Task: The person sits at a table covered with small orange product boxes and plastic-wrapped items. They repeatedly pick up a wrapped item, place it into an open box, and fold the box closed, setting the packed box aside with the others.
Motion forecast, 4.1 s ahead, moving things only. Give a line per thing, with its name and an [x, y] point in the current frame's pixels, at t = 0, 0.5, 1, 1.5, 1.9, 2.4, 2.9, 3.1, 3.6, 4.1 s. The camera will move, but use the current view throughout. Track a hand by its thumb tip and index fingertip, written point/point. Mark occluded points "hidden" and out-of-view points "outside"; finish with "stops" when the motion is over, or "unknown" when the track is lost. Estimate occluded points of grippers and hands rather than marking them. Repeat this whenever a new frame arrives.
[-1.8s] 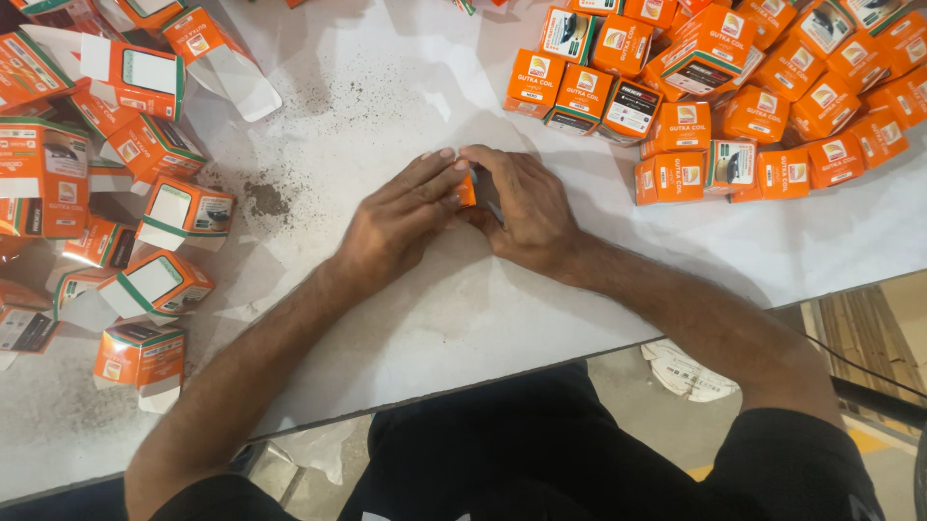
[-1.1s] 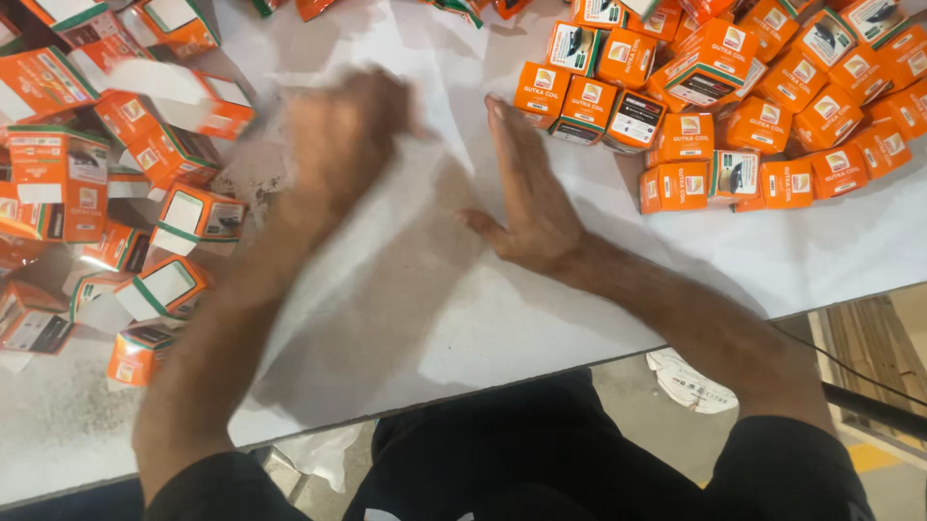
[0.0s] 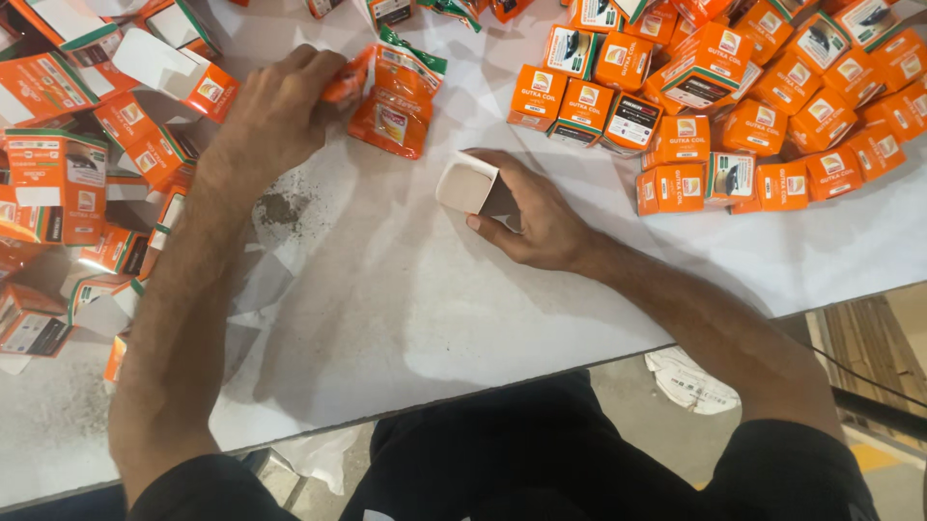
small orange product box: [471, 185] [458, 210] [454, 204] [437, 210] [444, 201] [453, 203] [455, 202] [454, 208] hidden hidden
small orange product box: hidden hidden hidden hidden hidden hidden hidden hidden outside [477, 171]
orange plastic-wrapped packet: [345, 82] [450, 232] [447, 202] [438, 214] [442, 208] hidden hidden hidden hidden hidden
orange plastic-wrapped packet: [397, 98] [396, 95] [396, 95] [396, 95] [396, 95] [396, 95] [396, 95] [396, 95] [396, 95] [418, 75]
left hand: [348, 104]/[346, 58] [447, 234]/[449, 221] [448, 200]/[437, 181] [442, 199]/[444, 186] [424, 202]/[452, 179] [446, 216]/[453, 182] [455, 229]/[451, 215] [459, 259]/[454, 228] outside [423, 104]/[398, 39]
right hand: [470, 221]/[471, 151] [475, 240]/[460, 180] [470, 244]/[466, 177] [466, 238]/[463, 194] [485, 230]/[449, 184] [472, 232]/[471, 199] [466, 230]/[473, 181] [467, 236]/[466, 175] [497, 182]/[520, 117] [475, 211]/[482, 146]

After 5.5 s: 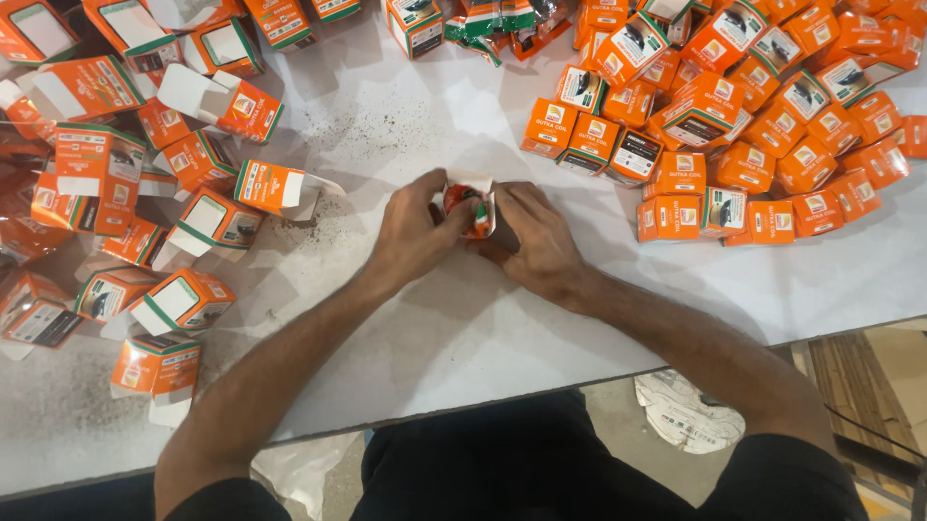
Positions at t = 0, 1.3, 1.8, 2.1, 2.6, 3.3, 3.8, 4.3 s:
small orange product box: [469, 210] [481, 211] [480, 215] [554, 136] [651, 86] stops
small orange product box: [272, 188] [272, 188] [272, 188] [272, 188] [501, 195] [470, 221] [470, 215] [471, 223]
orange plastic-wrapped packet: hidden hidden hidden hidden [482, 32] [400, 163] [468, 236] [468, 218]
left hand: [470, 206]/[451, 190] [472, 242]/[473, 215] [468, 249]/[466, 239] [365, 263]/[354, 191] [489, 104]/[480, 106] [406, 192]/[400, 169] [467, 255]/[453, 235] [474, 229]/[470, 220]
right hand: [476, 248]/[490, 182] [481, 239]/[508, 203] [482, 241]/[492, 190] [529, 174]/[562, 123] [487, 223]/[510, 162] [468, 258]/[482, 205] [473, 261]/[480, 212] [475, 256]/[481, 205]

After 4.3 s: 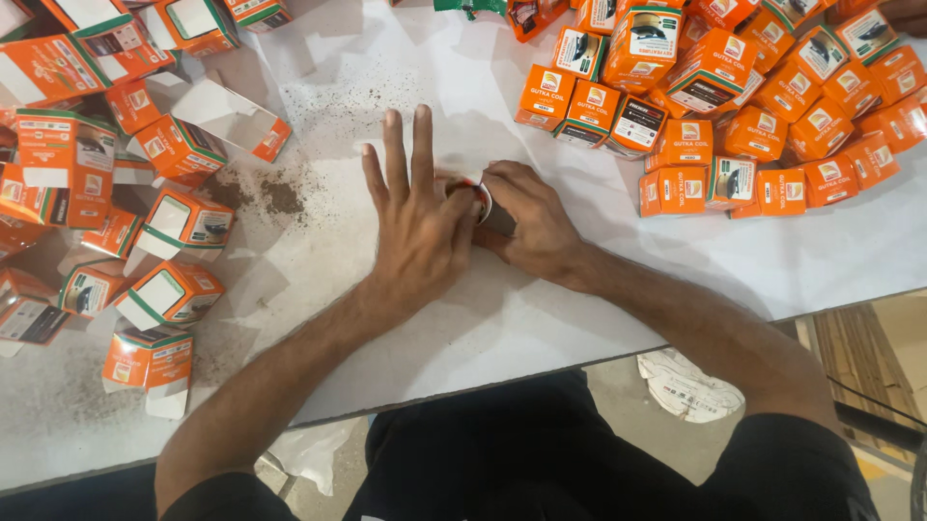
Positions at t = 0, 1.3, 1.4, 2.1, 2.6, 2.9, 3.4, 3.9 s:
small orange product box: [465, 201] [464, 205] [463, 208] [469, 210] [557, 2] stops
small orange product box: hidden [252, 61] [252, 61] [252, 61] [412, 113] [497, 167] [475, 213] [471, 211]
orange plastic-wrapped packet: [469, 6] [469, 6] [469, 6] [469, 6] [469, 6] outside [417, 105] [471, 226]
left hand: [469, 207]/[465, 198] [446, 222]/[465, 185] [452, 230]/[465, 191] [444, 238]/[450, 224] [397, 146]/[401, 88] [467, 83]/[487, 36] [420, 139]/[417, 92] [463, 247]/[463, 226]
right hand: [472, 235]/[476, 181] [476, 229]/[483, 207] [477, 230]/[481, 200] [478, 229]/[473, 178] [491, 205]/[481, 144] [493, 200]/[499, 143] [471, 253]/[469, 189] [477, 249]/[467, 200]

